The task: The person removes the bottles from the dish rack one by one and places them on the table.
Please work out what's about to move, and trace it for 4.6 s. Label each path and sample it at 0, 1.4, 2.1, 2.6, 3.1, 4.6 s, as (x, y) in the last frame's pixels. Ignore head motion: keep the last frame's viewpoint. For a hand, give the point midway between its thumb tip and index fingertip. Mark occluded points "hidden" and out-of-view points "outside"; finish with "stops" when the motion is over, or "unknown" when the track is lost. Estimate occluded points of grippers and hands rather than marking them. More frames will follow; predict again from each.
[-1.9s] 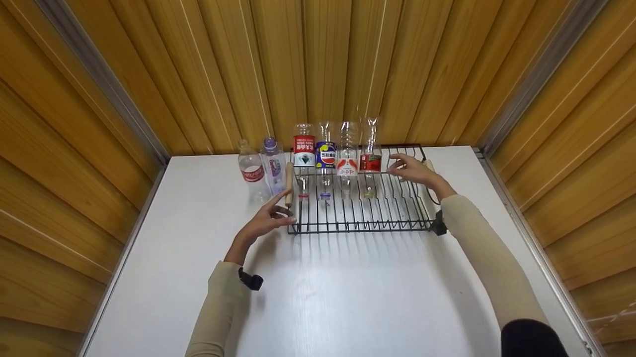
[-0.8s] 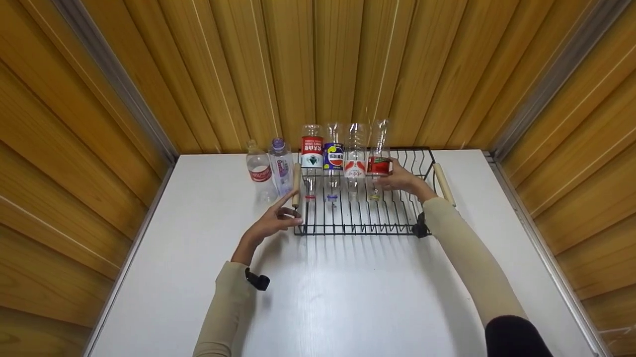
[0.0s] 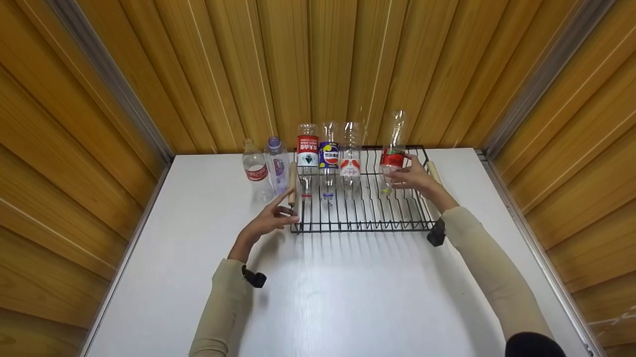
clear bottle with red label and yellow neck ring: (394, 156) (362, 169) (355, 182) (348, 198) (348, 204) (312, 175)
left hand: (302, 206) (302, 206) (294, 190) (314, 194) (320, 207) (289, 197)
right hand: (401, 167) (390, 179) (386, 191) (379, 201) (380, 202) (445, 183)

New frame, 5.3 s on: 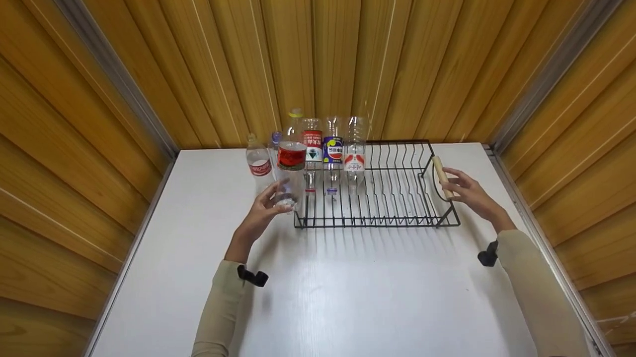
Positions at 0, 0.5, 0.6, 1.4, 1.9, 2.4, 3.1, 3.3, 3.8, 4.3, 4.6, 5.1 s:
clear bottle with red label and yellow neck ring: (291, 164) (264, 167) (261, 172) (225, 183) (236, 187) (236, 179) (238, 174) stops
left hand: (295, 196) (283, 197) (279, 199) (246, 203) (247, 205) (247, 197) (249, 193) (249, 192) (236, 197) (249, 208) (275, 204) (301, 202)

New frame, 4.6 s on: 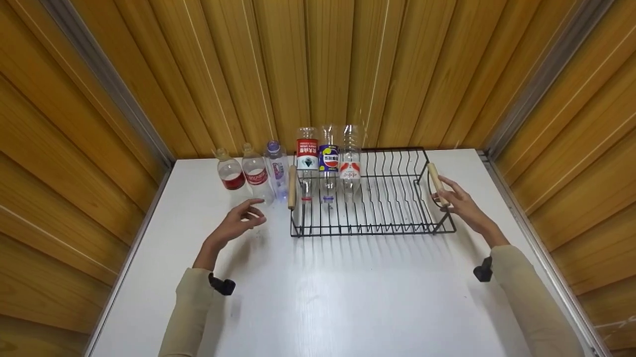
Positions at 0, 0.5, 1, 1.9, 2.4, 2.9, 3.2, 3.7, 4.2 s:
left hand: (271, 213) (298, 210) stops
right hand: (446, 187) (446, 187) (446, 187) (447, 174) (426, 162) (395, 162) (379, 166) (366, 169) (361, 169)

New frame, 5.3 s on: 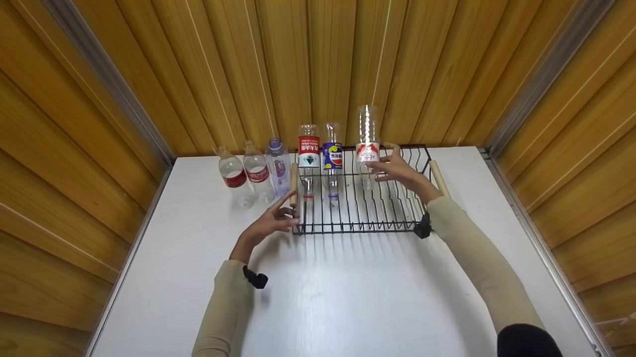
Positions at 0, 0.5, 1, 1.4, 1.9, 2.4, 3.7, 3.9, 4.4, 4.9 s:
clear bottle with white and red label: (368, 149) (358, 150) (347, 169) (344, 179) (336, 193) (335, 207) (281, 188) (266, 186) (224, 182) (202, 183)
left hand: (303, 208) (302, 208) (302, 208) (298, 204) (307, 195) (320, 213) (268, 207) (258, 207) (236, 206) (219, 201)
right hand: (381, 158) (375, 161) (372, 176) (372, 180) (366, 191) (363, 201) (436, 172) (442, 174) (444, 182) (444, 182)

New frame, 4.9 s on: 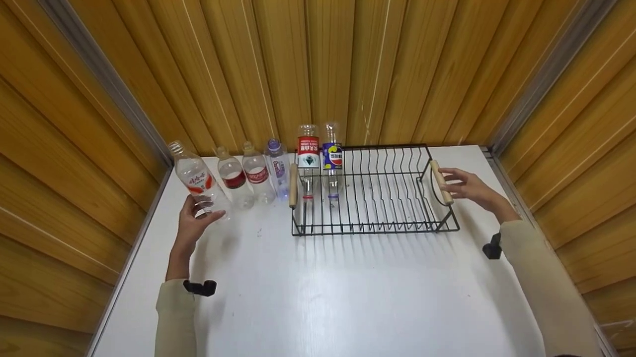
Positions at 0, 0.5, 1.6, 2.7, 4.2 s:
clear bottle with white and red label: (201, 184) (207, 190) (213, 190) stops
left hand: (218, 202) (219, 207) (213, 206) (270, 216) (301, 213)

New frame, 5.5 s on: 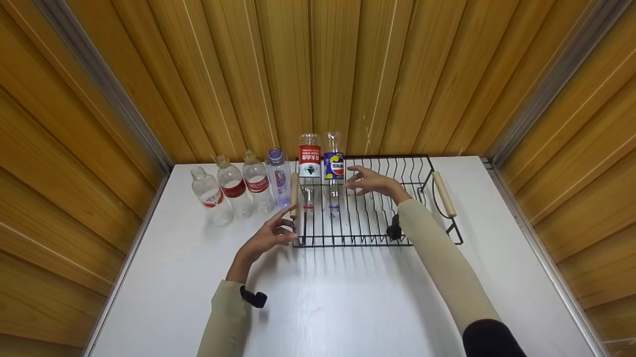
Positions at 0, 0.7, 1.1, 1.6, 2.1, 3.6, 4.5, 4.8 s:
clear Pepsi bottle with blue and yellow label: (334, 172) (333, 172) (333, 171) (343, 168) (352, 168) (334, 214) (321, 209) (304, 204)
left hand: (302, 224) (301, 224) (301, 224) (301, 223) (301, 224) (308, 209) (298, 218) (285, 218)
right hand: (353, 181) (340, 184) (339, 184) (350, 182) (366, 179) (363, 214) (402, 190) (429, 185)

